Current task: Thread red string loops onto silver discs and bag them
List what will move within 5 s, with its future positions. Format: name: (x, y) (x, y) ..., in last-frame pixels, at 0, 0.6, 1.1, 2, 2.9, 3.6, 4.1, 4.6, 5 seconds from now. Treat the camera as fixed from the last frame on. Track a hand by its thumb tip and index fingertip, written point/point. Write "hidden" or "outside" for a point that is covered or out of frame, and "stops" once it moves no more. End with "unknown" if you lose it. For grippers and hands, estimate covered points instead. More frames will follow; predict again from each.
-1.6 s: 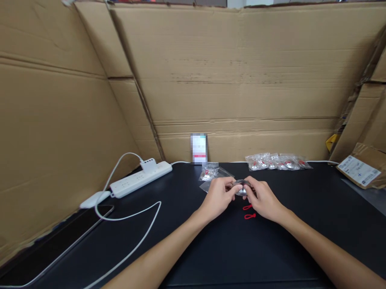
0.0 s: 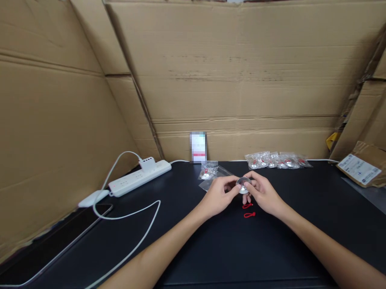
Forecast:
silver disc: (242, 187) (240, 182) (240, 184) (239, 182) (234, 177) (240, 187) (235, 188) stops
silver disc: (245, 184) (245, 183) (245, 179) (250, 174) (247, 178) (242, 183) (256, 183) stops
red string loop: (247, 206) (247, 206) (247, 206) (247, 206) (247, 206) (247, 206) (247, 206) (245, 207) (243, 196)
left hand: (244, 185)/(247, 187) (242, 184)/(245, 182) (241, 182)/(240, 179) (240, 181)/(239, 186) (238, 177)/(238, 180) (244, 184)/(243, 187) (234, 184)/(232, 190) (232, 185)/(232, 191) (235, 184)/(235, 189)
right hand: (242, 183)/(243, 184) (247, 180)/(243, 182) (246, 179)/(242, 179) (253, 172)/(250, 175) (250, 176)/(249, 182) (243, 184)/(245, 188) (258, 180)/(255, 179) (247, 202)/(246, 203) (246, 194)/(245, 198)

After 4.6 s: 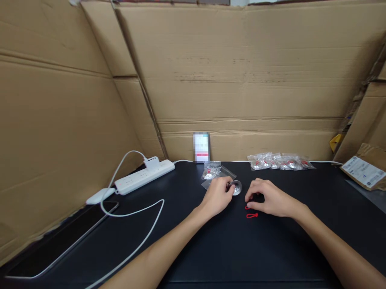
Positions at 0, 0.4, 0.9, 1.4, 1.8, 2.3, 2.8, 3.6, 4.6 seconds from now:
silver disc: (236, 188) (237, 186) (240, 185) (243, 186) (244, 185) (242, 187) (245, 186) (238, 189) (238, 193)
silver disc: (258, 185) (258, 186) (259, 188) (259, 188) (259, 188) (259, 188) (259, 188) (260, 184) (237, 180)
red string loop: (247, 207) (245, 196) (246, 186) (249, 185) (246, 185) (242, 185) (241, 186) (237, 189) (237, 193)
left hand: (234, 185)/(234, 191) (236, 184)/(237, 189) (245, 186)/(244, 187) (250, 190)/(247, 191) (249, 189)/(249, 190) (245, 189)/(242, 189) (240, 186)/(238, 188) (241, 189)/(240, 191) (238, 180)/(239, 185)
right hand: (249, 202)/(248, 203) (248, 194)/(247, 198) (247, 186)/(244, 189) (250, 185)/(248, 189) (250, 185)/(248, 191) (246, 187)/(243, 192) (241, 193)/(245, 180) (254, 182)/(252, 179) (249, 195)/(248, 194)

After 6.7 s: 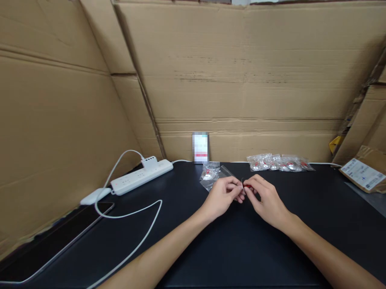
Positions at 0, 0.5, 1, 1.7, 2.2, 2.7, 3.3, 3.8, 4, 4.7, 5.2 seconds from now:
silver disc: hidden hidden hidden (237, 193) (238, 185) (239, 183) (239, 185) (239, 182) hidden hidden hidden
silver disc: (242, 185) (246, 189) (243, 192) (252, 179) (242, 180) (243, 182) (244, 185) (242, 183) (243, 185) (245, 189) (244, 190)
red string loop: (245, 186) (249, 190) (241, 193) (252, 178) (243, 181) (243, 178) (244, 177) (241, 182) (243, 186) (245, 189) (246, 189)
left hand: (246, 186)/(243, 189) (244, 186)/(242, 189) (241, 184)/(241, 189) (238, 191)/(239, 189) (242, 179)/(243, 184) (244, 182)/(247, 182) (242, 183)/(243, 175) (241, 184)/(241, 176) (244, 184)/(244, 177) (244, 184)/(248, 179) (243, 183)/(248, 181)
right hand: (247, 188)/(242, 189) (239, 197)/(242, 178) (244, 192)/(241, 189) (256, 171)/(251, 177) (247, 185)/(244, 175) (245, 188)/(241, 178) (245, 190)/(240, 179) (244, 190)/(244, 172) (243, 190)/(244, 175) (247, 188)/(244, 187) (247, 189)/(245, 189)

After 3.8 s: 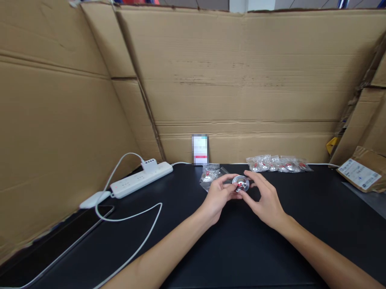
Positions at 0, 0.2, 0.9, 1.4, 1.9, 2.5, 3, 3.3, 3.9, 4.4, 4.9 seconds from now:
silver disc: (242, 184) (243, 186) (245, 190) (244, 191) (243, 190) (244, 189) (244, 190) (244, 191) (245, 188) (245, 186) (254, 176)
red string loop: (241, 184) (243, 187) (245, 190) (246, 190) (247, 190) (248, 188) (245, 190) (246, 189) (247, 188) (248, 185) (255, 176)
clear zip bag: (217, 178) (217, 178) (217, 178) (217, 178) (217, 178) (217, 178) (217, 178) (217, 178) (217, 178) (224, 183) (236, 179)
left hand: (241, 185)/(241, 177) (244, 185)/(244, 179) (244, 185)/(248, 180) (243, 185)/(247, 182) (241, 185)/(249, 179) (243, 185)/(247, 175) (245, 198)/(249, 183) (245, 198)/(249, 184) (237, 184)/(235, 175) (214, 179)/(211, 182) (228, 171)/(225, 174)
right hand: (244, 191)/(244, 173) (243, 191)/(244, 176) (247, 189)/(244, 188) (247, 190)/(245, 190) (246, 190)/(245, 187) (249, 187)/(248, 188) (246, 189)/(246, 190) (247, 190)/(247, 191) (250, 187)/(250, 188) (250, 184)/(251, 185) (257, 176)/(259, 177)

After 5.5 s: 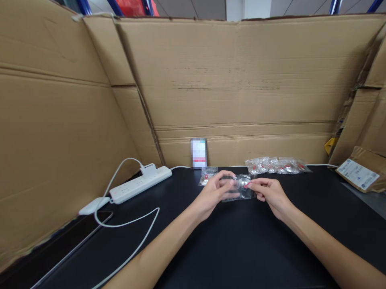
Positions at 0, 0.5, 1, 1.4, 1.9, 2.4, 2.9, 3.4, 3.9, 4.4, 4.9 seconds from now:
silver disc: (244, 185) (240, 195) (238, 198) (238, 203) (236, 202) (234, 204) (228, 195) (232, 198) (239, 210) (240, 210) (245, 211)
red string loop: (247, 185) (243, 197) (241, 199) (243, 201) (238, 198) (234, 195) (229, 192) (234, 199) (240, 205) (239, 204) (243, 205)
clear zip bag: (236, 189) (242, 196) (241, 197) (242, 201) (242, 201) (240, 202) (235, 189) (237, 194) (239, 201) (236, 202) (241, 203)
left hand: (236, 181)/(235, 178) (246, 195)/(247, 185) (246, 195)/(246, 185) (249, 198)/(248, 188) (248, 196)/(248, 187) (246, 197)/(246, 189) (238, 183)/(236, 176) (242, 190)/(240, 186) (244, 191)/(238, 197) (239, 185)/(237, 191) (238, 188)/(238, 190)
right hand: (248, 185)/(249, 185) (244, 195)/(244, 198) (243, 196)/(243, 201) (241, 202)/(243, 207) (240, 200)/(240, 203) (242, 200)/(240, 206) (248, 180)/(251, 178) (245, 185)/(250, 189) (245, 185)/(248, 188) (243, 188)/(245, 190) (245, 187)/(243, 184)

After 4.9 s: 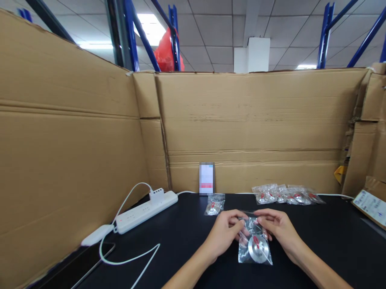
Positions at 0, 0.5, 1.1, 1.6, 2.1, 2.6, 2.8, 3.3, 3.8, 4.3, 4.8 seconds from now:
silver disc: (258, 249) (256, 247) (254, 236) (255, 237) (258, 244) (254, 238) (255, 238) (260, 247) (260, 255) (257, 253) (256, 239)
red string loop: (256, 241) (254, 240) (253, 230) (255, 233) (256, 239) (253, 234) (254, 234) (259, 242) (258, 248) (254, 246) (254, 234)
clear zip bag: (254, 239) (253, 237) (251, 226) (253, 229) (255, 236) (252, 231) (252, 233) (257, 240) (257, 248) (254, 246) (253, 233)
left hand: (250, 220)/(249, 222) (253, 229)/(247, 228) (249, 224)/(244, 222) (249, 219)/(248, 221) (250, 214)/(250, 214) (245, 210)/(246, 213) (248, 214)/(246, 210) (255, 220)/(253, 220) (257, 229)/(252, 239) (247, 231)/(241, 241) (250, 226)/(248, 228)
right hand: (257, 219)/(253, 214) (256, 224)/(253, 224) (256, 225)/(256, 222) (257, 218)/(256, 221) (259, 213)/(255, 209) (259, 217)/(256, 220) (262, 215)/(259, 216) (257, 219)/(257, 226) (253, 229)/(254, 234) (256, 230)/(257, 233) (261, 219)/(260, 221)

